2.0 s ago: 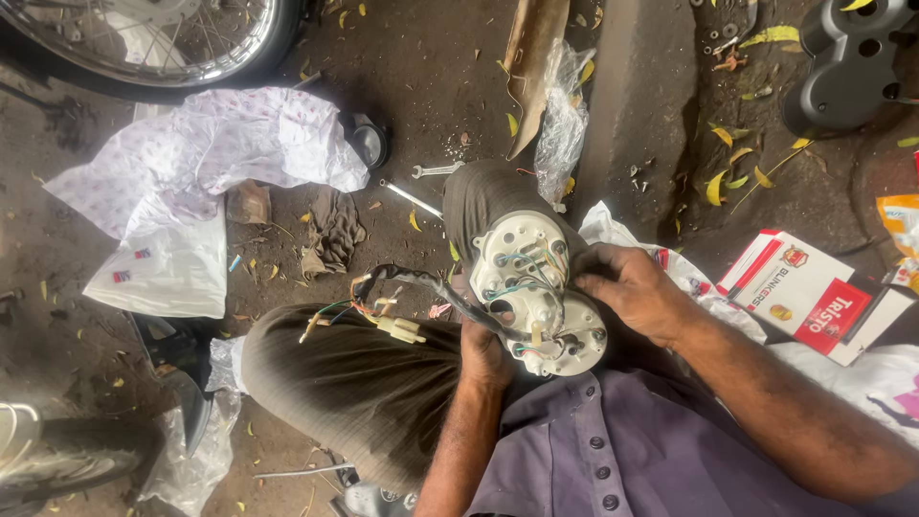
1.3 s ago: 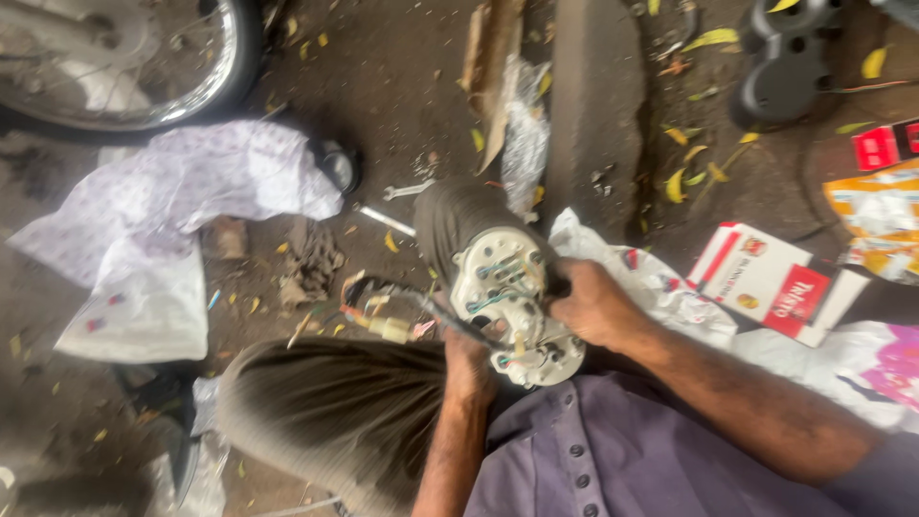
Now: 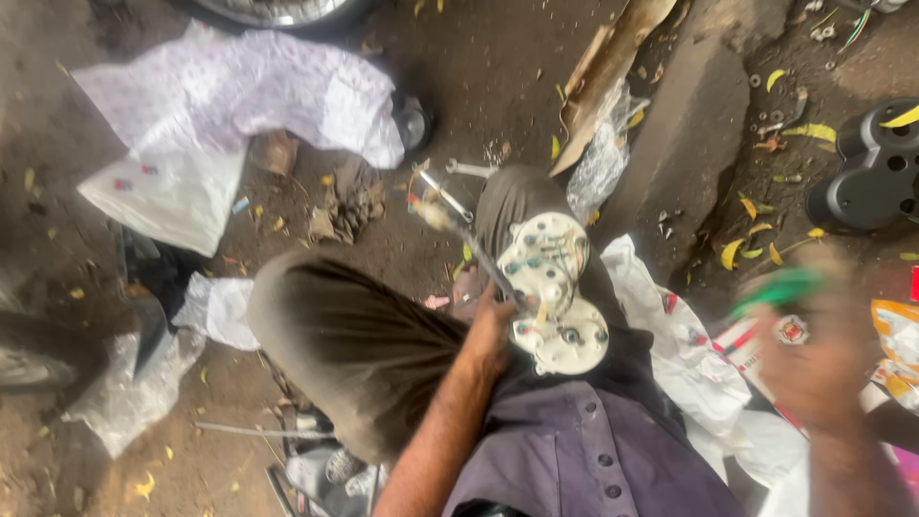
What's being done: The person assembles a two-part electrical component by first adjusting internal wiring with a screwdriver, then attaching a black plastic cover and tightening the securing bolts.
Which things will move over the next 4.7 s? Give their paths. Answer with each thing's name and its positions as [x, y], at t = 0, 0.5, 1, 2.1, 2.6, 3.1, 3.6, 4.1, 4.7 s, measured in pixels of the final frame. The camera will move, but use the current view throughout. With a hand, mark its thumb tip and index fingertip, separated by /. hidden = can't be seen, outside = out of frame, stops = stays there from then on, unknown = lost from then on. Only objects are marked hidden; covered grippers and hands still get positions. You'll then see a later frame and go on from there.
green-handled screwdriver: [747, 306] [699, 289] [676, 282] [710, 259] [710, 262] [713, 265] [703, 266] [679, 274] [640, 275]
right hand: [755, 312]/[777, 277] [728, 297]/[810, 271] [695, 292]/[758, 258] [743, 260]/[816, 227] [743, 264]/[818, 232] [749, 266]/[822, 238] [738, 268]/[807, 241] [686, 283]/[755, 246] [633, 291]/[636, 227]

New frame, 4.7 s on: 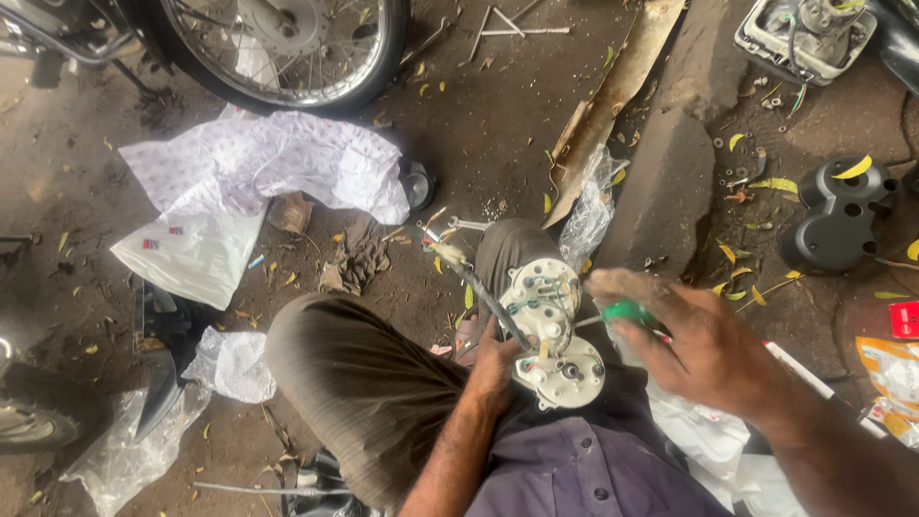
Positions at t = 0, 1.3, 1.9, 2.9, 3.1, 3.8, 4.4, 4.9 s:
white instrument cluster with wiring harness: [553, 333] [570, 328] [563, 332] [543, 333] [536, 328] [554, 320] stops
green-handled screwdriver: [610, 313] [554, 341] hidden [688, 329] [653, 353] stops
left hand: [533, 338]/[518, 302] [546, 330]/[530, 293] [545, 337]/[525, 299] [526, 339]/[524, 318] [521, 335]/[512, 309] [532, 336]/[508, 296] [548, 336]/[511, 289] [546, 336]/[512, 284]
right hand: [607, 330]/[604, 270] [643, 313]/[654, 256] [641, 338]/[637, 289] [671, 359]/[673, 329] [650, 370]/[659, 340] [568, 366]/[576, 337] [603, 350]/[608, 341] [586, 361]/[592, 346]

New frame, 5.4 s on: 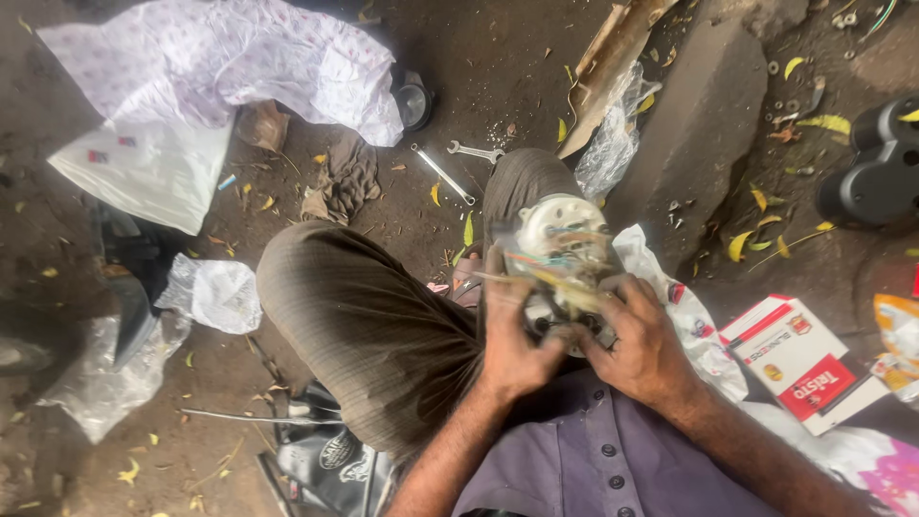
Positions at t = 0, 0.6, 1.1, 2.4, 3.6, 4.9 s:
white instrument cluster with wiring harness: [567, 269] [581, 269] [582, 272] [577, 288] [579, 319] [564, 351]
black plastic cover: [873, 169] [873, 169] [873, 169] [873, 169] outside [782, 176]
left hand: [562, 328]/[542, 272] [571, 329]/[559, 289] [572, 326]/[557, 291] [561, 314]/[550, 280] [533, 316]/[512, 268] [536, 202]/[487, 158]
right hand: [580, 329]/[583, 295] [584, 328]/[584, 298] [584, 322]/[580, 300] [586, 321]/[584, 310] [803, 207]/[859, 192] [889, 187]/[832, 178]

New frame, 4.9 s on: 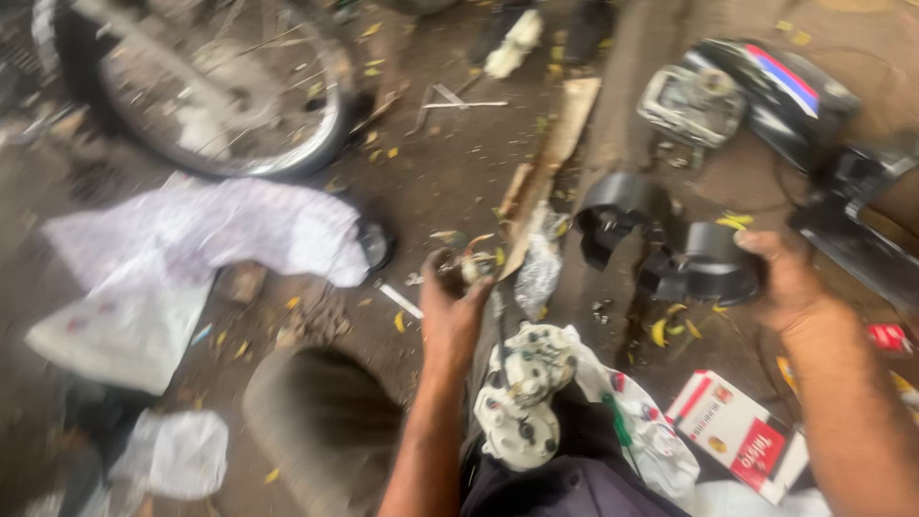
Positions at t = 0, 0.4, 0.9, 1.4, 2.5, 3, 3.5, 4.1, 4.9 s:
white instrument cluster with wiring harness: [524, 398] [524, 398] [511, 375] [504, 372] [514, 374] [513, 378] [521, 354] [517, 335] [512, 344]
black plastic cover: [669, 244] [622, 253] [572, 366] [558, 364] [547, 365] [546, 374] [552, 350] [547, 330] [531, 334]
left hand: [489, 283]/[447, 254] [462, 313]/[451, 298] [536, 467]/[483, 375] [541, 468]/[489, 391] [533, 430]/[485, 393] [501, 394]/[474, 381] [502, 351]/[499, 341] [530, 356]/[490, 341] [530, 350]/[507, 325]
right hand: [749, 245]/[714, 244] [706, 242]/[646, 213] [643, 363]/[562, 312] [621, 359]/[546, 304] [583, 345]/[557, 293] [563, 320]/[556, 304] [565, 295]/[551, 280] [558, 283]/[538, 269] [535, 301]/[521, 280]

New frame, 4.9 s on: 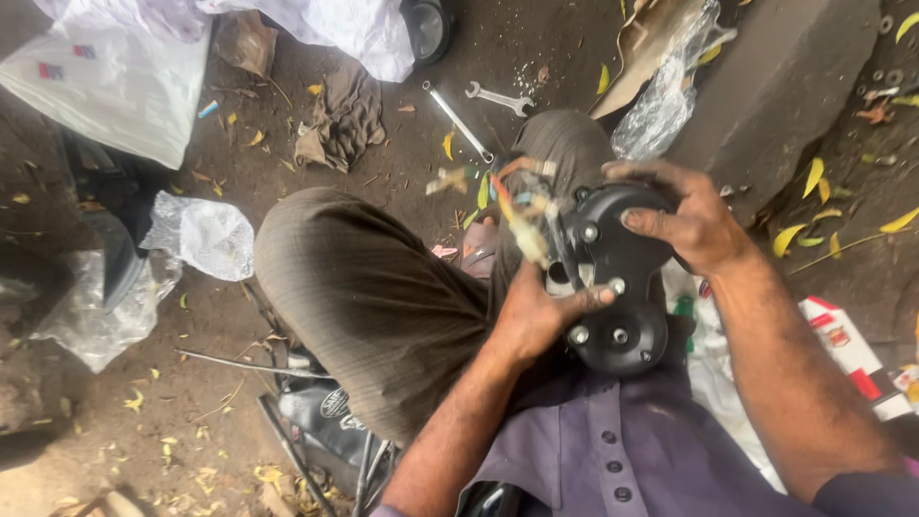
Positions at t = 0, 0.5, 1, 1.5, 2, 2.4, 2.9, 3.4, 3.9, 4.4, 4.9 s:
white instrument cluster with wiring harness: [586, 276] [590, 299] [600, 314] [599, 334] [609, 329] [615, 337] [639, 354] [646, 358] [648, 350] [645, 351] [603, 301]
black plastic cover: [620, 276] [621, 297] [622, 315] [624, 347] [642, 334] [651, 341] [680, 348] [688, 351] [686, 344] [679, 340] [638, 308]
left hand: [611, 293]/[578, 238] [601, 305]/[573, 259] [598, 324]/[560, 255] [609, 389]/[553, 268] [630, 364]/[570, 286] [605, 317]/[583, 253] [633, 332]/[636, 282] [644, 346]/[643, 296] [639, 345]/[636, 301] [630, 343]/[626, 290] [568, 257]/[568, 225]
right hand: [631, 221]/[614, 181] [659, 306]/[651, 254] [655, 341]/[646, 272] [652, 358]/[662, 270] [667, 343]/[666, 266] [679, 363]/[673, 269] [647, 393]/[736, 293] [662, 386]/[752, 303] [646, 386]/[740, 297] [626, 380]/[672, 342] [650, 355]/[691, 245]

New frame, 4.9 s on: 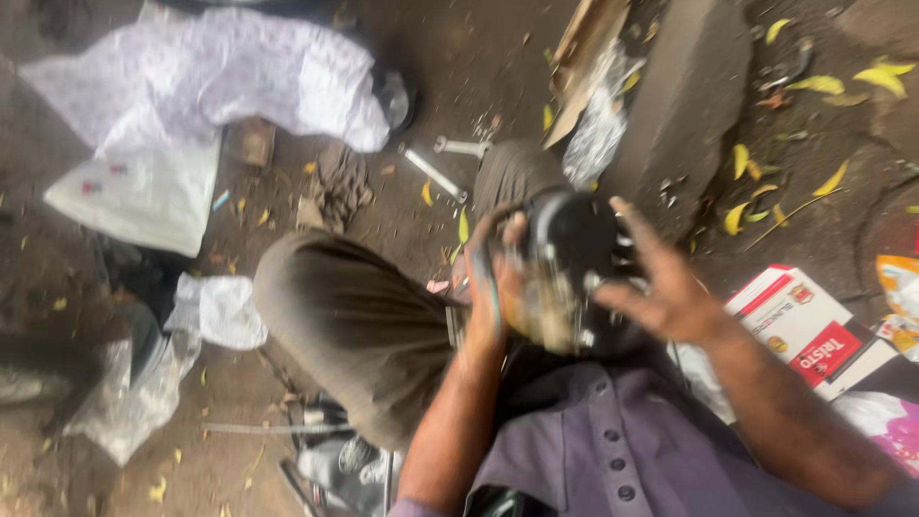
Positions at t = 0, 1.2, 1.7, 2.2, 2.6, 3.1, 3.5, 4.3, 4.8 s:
black plastic cover: [586, 270] [581, 251] [590, 254] [593, 252] [577, 257] [583, 257] [589, 255] [579, 266] [572, 257]
left hand: [518, 238]/[516, 213] [566, 310]/[491, 246] [576, 316]/[488, 247] [575, 314]/[488, 244] [568, 313]/[492, 245] [569, 315]/[493, 243] [572, 314]/[491, 246] [558, 314]/[502, 249] [549, 308]/[506, 244]
right hand: [599, 304]/[618, 207] [602, 347]/[634, 247] [608, 343]/[635, 248] [607, 341]/[628, 257] [593, 345]/[629, 257] [595, 349]/[627, 259] [600, 346]/[631, 258] [575, 352]/[637, 255] [660, 315]/[670, 287]

